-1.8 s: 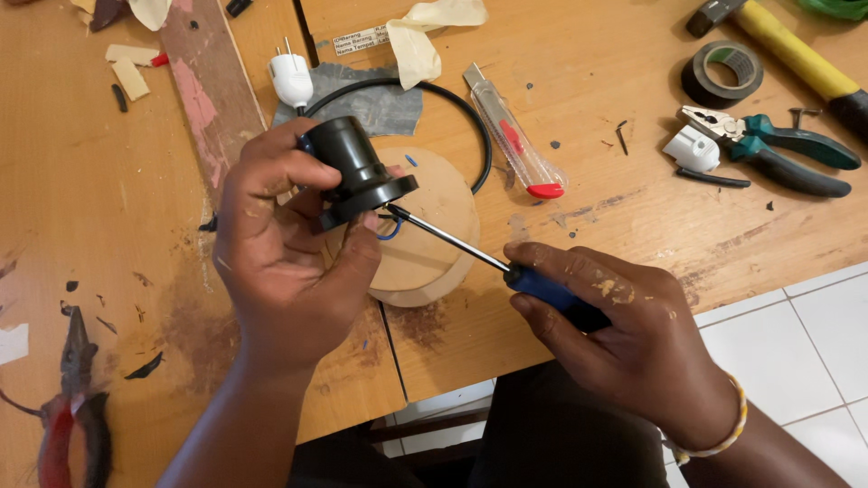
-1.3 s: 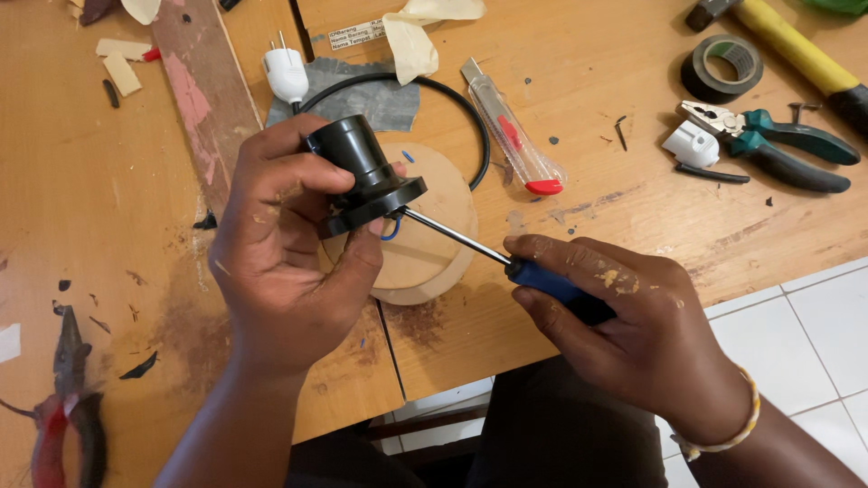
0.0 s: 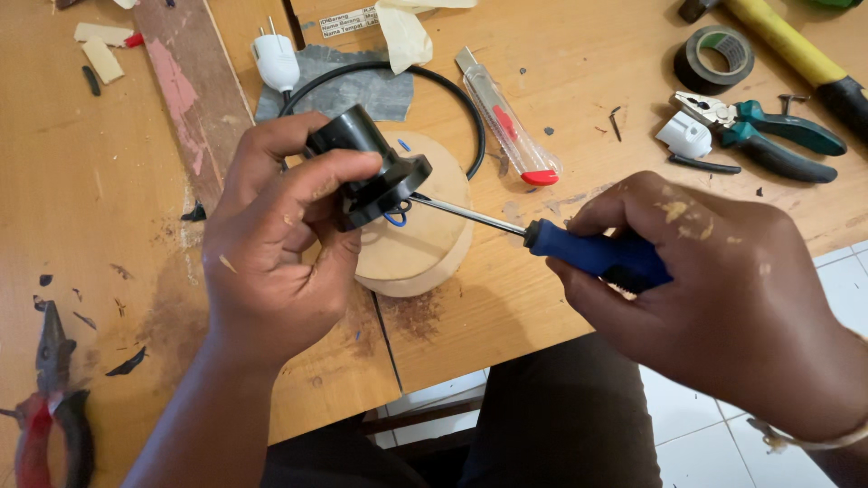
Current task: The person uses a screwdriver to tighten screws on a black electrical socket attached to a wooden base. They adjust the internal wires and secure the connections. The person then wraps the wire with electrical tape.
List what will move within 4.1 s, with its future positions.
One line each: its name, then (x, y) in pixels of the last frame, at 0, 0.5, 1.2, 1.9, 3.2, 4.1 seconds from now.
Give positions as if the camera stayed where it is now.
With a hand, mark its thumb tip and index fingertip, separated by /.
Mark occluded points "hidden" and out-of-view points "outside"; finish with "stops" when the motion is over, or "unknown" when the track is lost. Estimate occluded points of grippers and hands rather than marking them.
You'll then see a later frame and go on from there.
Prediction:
black lamp socket: (369, 165) (367, 168) (355, 157) (343, 150) (341, 156) (348, 156)
blue-handled screwdriver: (537, 236) (537, 237) (530, 236) (520, 231) (513, 237) (522, 229)
left hand: (369, 205)/(366, 161) (366, 205)/(365, 163) (359, 196)/(356, 154) (341, 189)/(342, 146) (307, 219)/(365, 146) (317, 211)/(323, 108)
right hand: (573, 267)/(585, 228) (553, 253)/(572, 226) (535, 278)/(566, 213) (545, 264)/(576, 219) (522, 258)/(539, 223) (538, 271)/(551, 226)

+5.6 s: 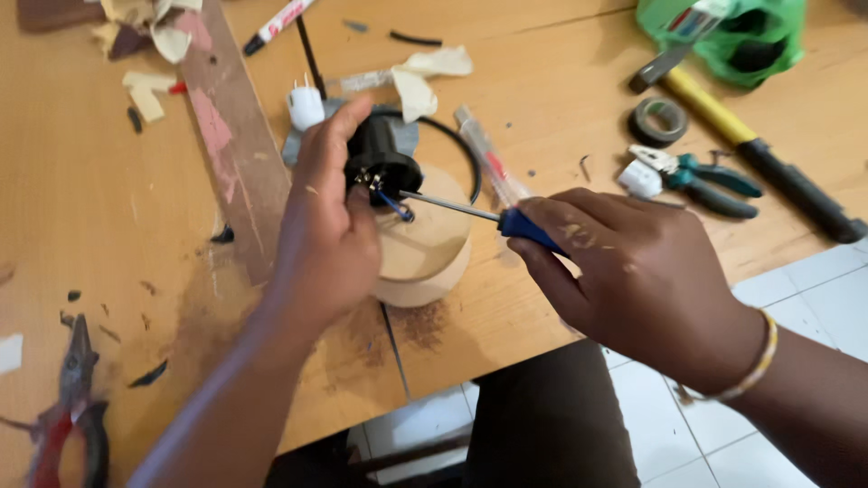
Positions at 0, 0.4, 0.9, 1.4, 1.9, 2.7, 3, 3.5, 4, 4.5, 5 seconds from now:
black lamp socket: (382, 160) (398, 161) (407, 169) (395, 170) (391, 161) (397, 164) (396, 168) (403, 172) (408, 186) stops
blue-handled screwdriver: (510, 222) (629, 188) (594, 193) (588, 198) (591, 200) (591, 200) (591, 200) (597, 192) (529, 246) (519, 239) (527, 246)
left hand: (345, 198)/(362, 100) (374, 172)/(390, 105) (399, 202)/(403, 128) (391, 203)/(382, 129) (387, 198)/(377, 124) (393, 203)/(373, 130) (387, 202)/(373, 142) (377, 191)/(374, 146) (378, 199)/(389, 121) (386, 202)/(417, 162) (394, 216)/(431, 181)
right hand: (520, 244)/(522, 211) (624, 215)/(637, 182) (592, 210)/(603, 191) (590, 215)/(605, 193) (591, 214)/(610, 192) (585, 217)/(606, 196) (588, 217)/(608, 197) (598, 208)/(615, 196) (541, 263)/(545, 238) (533, 260)/(537, 223) (531, 264)/(545, 233)

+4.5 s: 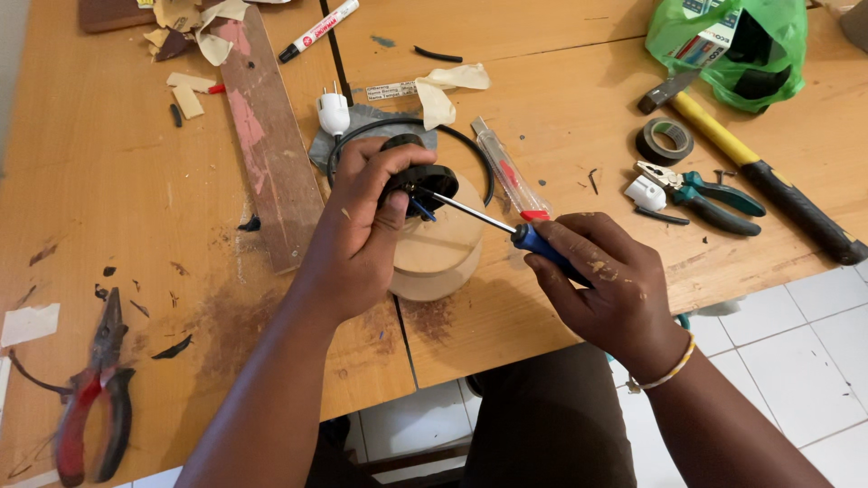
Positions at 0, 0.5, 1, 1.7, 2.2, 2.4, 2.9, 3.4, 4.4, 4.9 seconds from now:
black lamp socket: (418, 176) (418, 179) (419, 185) (423, 183) (430, 182) (425, 182) (404, 181) (415, 190) (441, 206) (452, 200)
blue-handled screwdriver: (522, 236) (529, 242) (531, 244) (531, 248) (545, 241) (566, 239) (606, 204) stops
round wooden base: (434, 244) (434, 244) (434, 244) (434, 244) (434, 244) (434, 244) (434, 244) (434, 244) (463, 267) (480, 257)
left hand: (401, 191)/(432, 158) (407, 206)/(444, 175) (409, 231)/(448, 185) (403, 235)/(451, 186) (436, 232)/(459, 188) (435, 214)/(450, 185) (393, 206)/(397, 172) (397, 223)/(410, 169) (426, 248)/(417, 167) (442, 248)/(434, 161)
right hand: (535, 257)/(540, 222) (533, 260)/(547, 232) (530, 260)/(548, 236) (531, 270)/(545, 252) (546, 272)/(564, 253) (567, 268)/(592, 231) (603, 218)/(624, 200) (587, 216)/(611, 196) (443, 261)/(474, 196) (457, 264)/(491, 191)

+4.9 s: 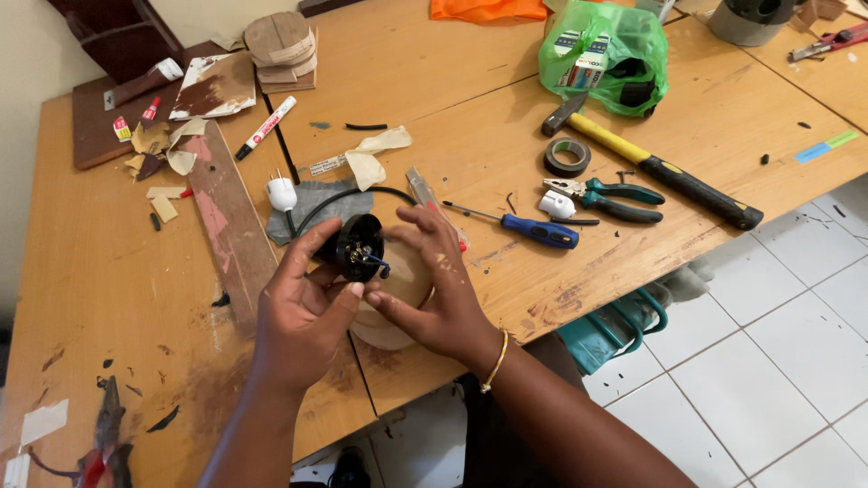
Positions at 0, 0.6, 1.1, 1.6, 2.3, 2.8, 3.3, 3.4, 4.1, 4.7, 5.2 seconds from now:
black lamp socket: (358, 248) (358, 231) (350, 234) (347, 241) (347, 248) (352, 238) (330, 262) (330, 264) (327, 265) (330, 266) (338, 267)
blue-handled screwdriver: (510, 221) (510, 221) (510, 221) (510, 221) (510, 221) (510, 210) (453, 299) (445, 295) (436, 288) (458, 284) (453, 284)
round wooden base: (393, 289) (389, 287) (386, 288) (385, 295) (371, 306) stops
left hand: (357, 288)/(337, 221) (357, 269)/(343, 204) (337, 269)/(351, 226) (340, 274)/(356, 232) (339, 272)/(330, 228) (341, 235)/(353, 206) (297, 240)/(340, 244) (296, 240)/(340, 246) (296, 237)/(341, 249) (320, 238)/(344, 248) (323, 234)/(345, 253)
right hand: (364, 298)/(377, 236) (379, 305)/(405, 224) (385, 307)/(413, 225) (386, 300)/(397, 234) (533, 231)/(545, 212) (529, 236)/(531, 213) (478, 322)/(468, 283) (469, 315)/(458, 278) (459, 303)/(452, 270) (478, 300)/(473, 268) (474, 300)/(471, 268)

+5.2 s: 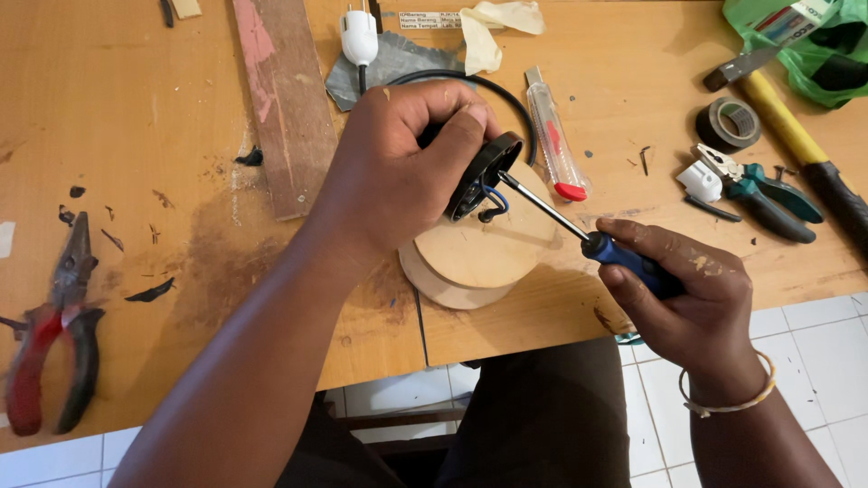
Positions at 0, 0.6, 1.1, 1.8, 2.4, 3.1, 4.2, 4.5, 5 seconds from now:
black lamp socket: (477, 172) (477, 174) (476, 176) (469, 182) (472, 193) (472, 196) (481, 191) (462, 182) (471, 182)
blue-handled screwdriver: (597, 245) (589, 242) (586, 242) (585, 252) (584, 261) (584, 267) (621, 253) (591, 253) (593, 255)
left hand: (479, 113)/(494, 154) (480, 116)/(493, 156) (482, 117)/(490, 160) (479, 113)/(489, 160) (466, 140)/(471, 183) (463, 151)/(462, 182) (464, 144)/(469, 181) (439, 131)/(458, 178) (444, 146)/(426, 196)
right hand: (607, 271)/(613, 229) (597, 265)/(602, 223) (596, 265)/(600, 222) (590, 269)/(605, 233) (579, 280)/(608, 246) (584, 294)/(603, 250) (627, 272)/(643, 242) (563, 266)/(617, 238) (574, 262)/(596, 241)

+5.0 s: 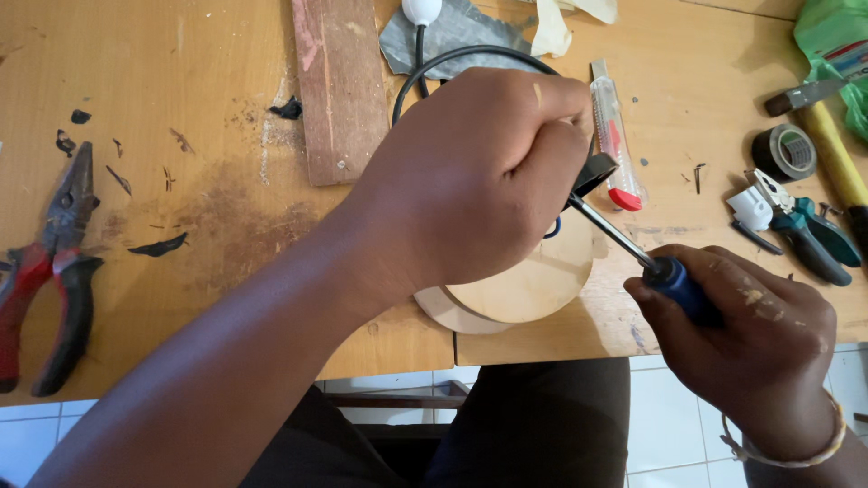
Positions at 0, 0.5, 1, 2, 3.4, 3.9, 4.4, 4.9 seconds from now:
black lamp socket: (586, 176) (596, 179) (603, 176) (548, 136) (543, 135) (549, 137) stops
blue-handled screwdriver: (660, 272) (660, 279) (665, 278) (691, 225) (716, 193) stops
thin black wire: hidden hidden hidden hidden (538, 149) (541, 149) (558, 178) (581, 201)
left hand: (559, 129)/(526, 185) (566, 137)/(521, 177) (571, 133)/(533, 183) (540, 67)/(560, 111) (519, 78)/(554, 100) (526, 81)/(557, 104) stops
right hand: (634, 276)/(662, 257) (636, 294)/(650, 269) (640, 300)/(644, 280) (677, 247)/(682, 231) (534, 156)/(544, 159) (533, 158)/(545, 146) (578, 168)/(583, 172) (605, 217)/(627, 220)

